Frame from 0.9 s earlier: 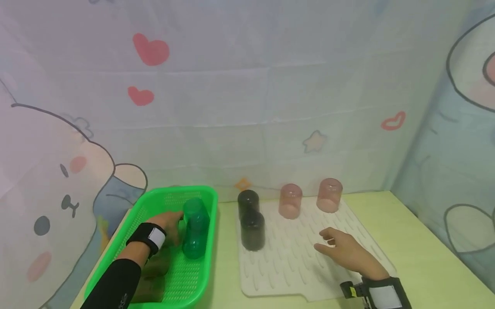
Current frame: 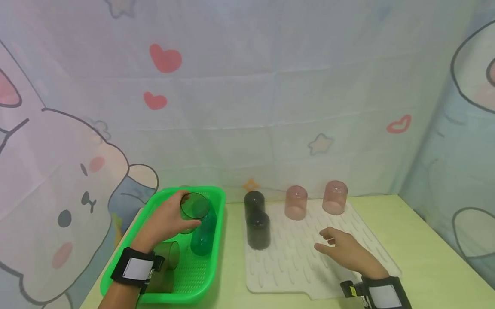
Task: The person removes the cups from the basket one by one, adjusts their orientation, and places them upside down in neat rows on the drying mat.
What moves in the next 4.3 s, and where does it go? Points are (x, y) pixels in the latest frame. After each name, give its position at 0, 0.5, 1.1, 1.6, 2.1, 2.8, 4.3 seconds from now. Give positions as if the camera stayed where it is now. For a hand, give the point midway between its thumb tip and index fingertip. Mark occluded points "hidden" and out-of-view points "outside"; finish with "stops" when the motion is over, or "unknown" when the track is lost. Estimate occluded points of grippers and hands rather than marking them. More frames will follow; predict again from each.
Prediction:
translucent pink cup: (192, 212) (227, 213) (268, 219) (287, 223) (294, 224) (309, 228) (304, 227)
left hand: (207, 203) (236, 202) (269, 206) (279, 209) (277, 206) (269, 225) (271, 233)
right hand: (318, 234) (314, 228) (301, 225) (297, 221) (301, 220) (316, 220) (312, 213)

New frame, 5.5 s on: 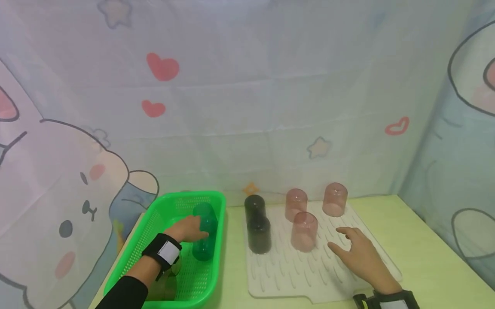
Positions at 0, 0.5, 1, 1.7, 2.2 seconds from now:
translucent teal cup: (204, 244) (204, 244) (200, 245) (191, 247) (185, 234)

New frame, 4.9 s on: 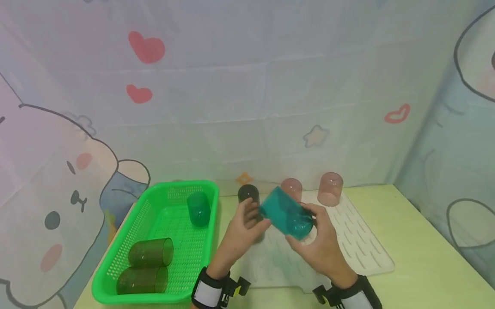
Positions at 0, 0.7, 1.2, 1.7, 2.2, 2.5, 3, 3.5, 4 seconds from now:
translucent teal cup: (287, 214) (330, 205) (340, 207) (340, 215) stops
left hand: (266, 203) (257, 214) (258, 221) (260, 221) (261, 223) (263, 224) (263, 228) (243, 231) (222, 219)
right hand: (297, 215) (336, 203) (346, 198) (337, 202) (336, 200) (337, 199) (337, 197) (333, 208) (327, 214)

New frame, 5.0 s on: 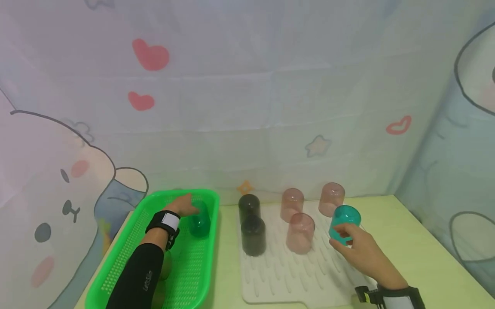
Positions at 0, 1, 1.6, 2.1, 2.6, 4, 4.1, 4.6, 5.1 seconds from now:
translucent teal cup: (199, 218) (191, 224) (190, 233) (190, 223) (219, 221) (291, 233) (291, 234) (286, 254) (264, 270)

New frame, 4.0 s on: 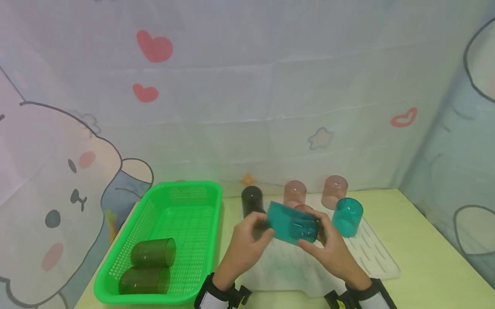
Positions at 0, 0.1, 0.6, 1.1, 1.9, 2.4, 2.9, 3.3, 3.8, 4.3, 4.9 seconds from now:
translucent teal cup: (292, 224) (293, 225) (287, 245) (265, 260) (259, 260) stops
translucent amber cup: (153, 253) (153, 253) (153, 253) (153, 253) (153, 253) (153, 253) (153, 253) (153, 253) (153, 253) (155, 251) (163, 244)
left hand: (276, 220) (273, 218) (248, 226) (248, 230) (246, 229) (246, 232) (219, 219) (200, 220) (188, 241) (182, 244) (190, 239)
right hand: (304, 218) (304, 218) (294, 232) (269, 244) (259, 242) (286, 233) (313, 234) (322, 233) (325, 231) stops

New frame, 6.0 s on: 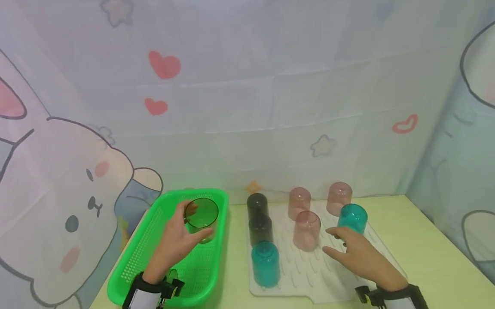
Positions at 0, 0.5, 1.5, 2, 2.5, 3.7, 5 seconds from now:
translucent amber cup: (201, 220) (241, 217) (289, 225) (302, 225) (319, 243) (315, 261) (315, 261)
left hand: (215, 210) (247, 208) (282, 213) (268, 213) (267, 228) (266, 230) (215, 237)
right hand: (324, 232) (309, 227) (295, 224) (309, 222) (322, 235) (313, 243) (329, 232)

